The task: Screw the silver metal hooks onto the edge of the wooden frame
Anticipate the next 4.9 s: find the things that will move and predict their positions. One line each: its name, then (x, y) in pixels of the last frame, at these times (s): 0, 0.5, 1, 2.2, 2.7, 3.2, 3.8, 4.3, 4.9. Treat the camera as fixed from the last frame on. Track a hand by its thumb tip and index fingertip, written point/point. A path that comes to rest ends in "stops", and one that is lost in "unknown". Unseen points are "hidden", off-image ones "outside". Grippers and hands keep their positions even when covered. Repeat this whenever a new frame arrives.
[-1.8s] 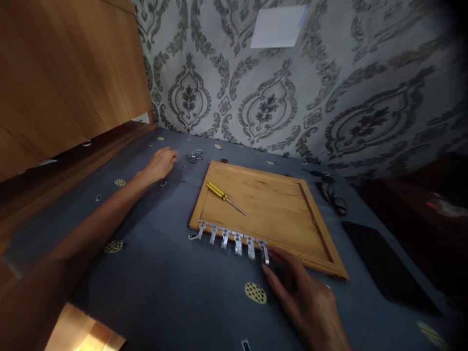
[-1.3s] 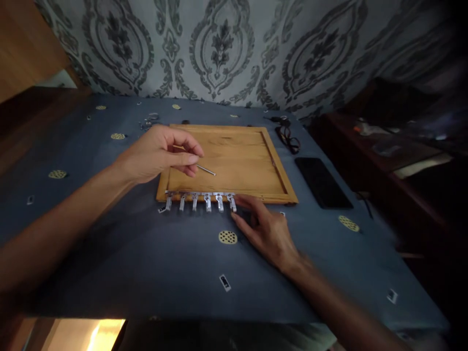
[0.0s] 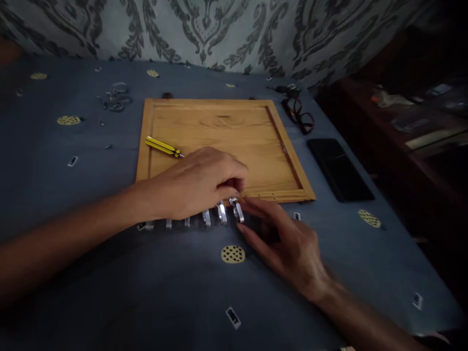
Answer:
left hand: (230, 189)/(233, 198) (233, 194)/(226, 201) (234, 197)/(226, 203) (229, 201)/(235, 208) (229, 199)/(231, 206) (232, 198)/(232, 204) (229, 199)/(232, 205) (218, 191)/(224, 205) (151, 150)/(159, 133)

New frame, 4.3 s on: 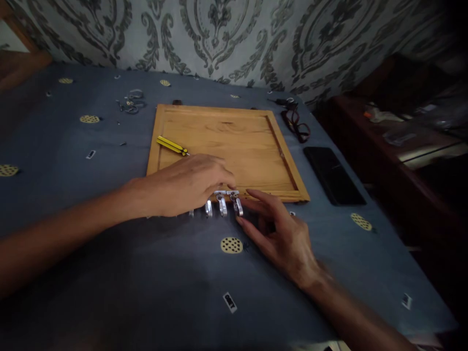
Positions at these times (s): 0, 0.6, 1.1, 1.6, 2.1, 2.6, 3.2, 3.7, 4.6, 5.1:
yellow and black screwdriver: (184, 151) (184, 151) (192, 146) (251, 130) (267, 157) (265, 161) (265, 164) (268, 167) (296, 159) (284, 159)
left hand: (221, 184)/(225, 198) (162, 147)/(169, 133) (172, 140)/(169, 139) (305, 80)/(289, 95) (306, 127)/(303, 138) (308, 136)/(297, 142) (312, 141)/(296, 145) (321, 146)/(302, 150) (324, 169)/(332, 158) (317, 170)/(314, 158)

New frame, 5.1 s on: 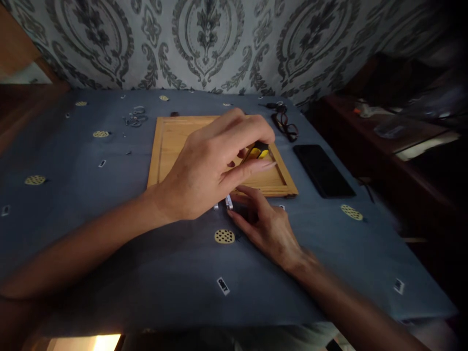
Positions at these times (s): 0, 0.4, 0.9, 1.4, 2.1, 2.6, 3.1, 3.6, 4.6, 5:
yellow and black screwdriver: (252, 156) (245, 170) (254, 158) (254, 158) (262, 161) (256, 160) (247, 170) (256, 161) (255, 157) (244, 171)
left hand: (269, 162)/(268, 153) (257, 160)/(265, 155) (262, 164)/(272, 157) (269, 162)/(276, 155) (275, 166)/(282, 157) (271, 167)/(273, 158) (267, 161)/(272, 155) (267, 164)/(274, 166) (271, 164)/(271, 159) (267, 158)/(274, 153)

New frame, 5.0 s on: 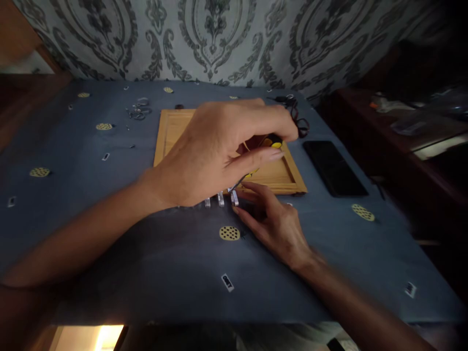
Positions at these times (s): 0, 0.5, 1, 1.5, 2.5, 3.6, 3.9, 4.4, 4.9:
yellow and black screwdriver: (256, 166) (252, 168) (266, 146) (282, 120) (274, 149) (283, 160) (282, 158) (276, 152) (270, 152)
left hand: (283, 152)/(291, 146) (283, 155)/(285, 155) (307, 133)/(326, 144) (317, 115)/(328, 127) (316, 154)/(278, 146) (276, 165)/(270, 164) (286, 172)/(271, 162) (272, 156)/(271, 157) (309, 145)/(297, 165)

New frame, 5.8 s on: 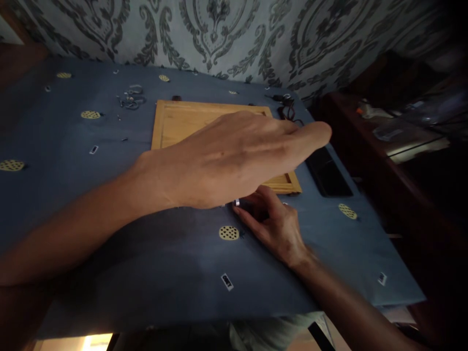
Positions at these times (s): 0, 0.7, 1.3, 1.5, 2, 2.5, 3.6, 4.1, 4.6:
yellow and black screwdriver: hidden hidden (282, 160) (280, 162) (276, 166) (251, 147) (243, 167) hidden hidden

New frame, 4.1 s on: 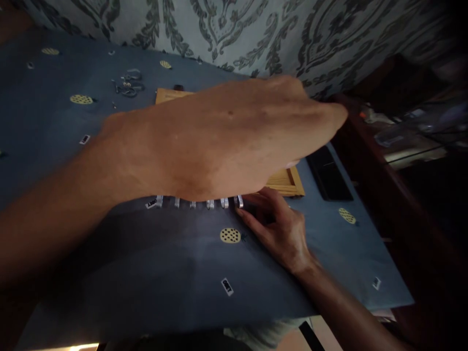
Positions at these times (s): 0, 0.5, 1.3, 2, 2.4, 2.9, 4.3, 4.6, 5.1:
yellow and black screwdriver: hidden hidden hidden (333, 166) (292, 185) (316, 145) hidden hidden hidden
left hand: (274, 156)/(260, 159) (314, 175)/(279, 168) (368, 152)/(375, 179) (361, 175)/(394, 188) (340, 158)/(374, 171) (345, 155)/(373, 167) (355, 157)/(375, 173) (366, 158)/(376, 177) (356, 157)/(377, 176)

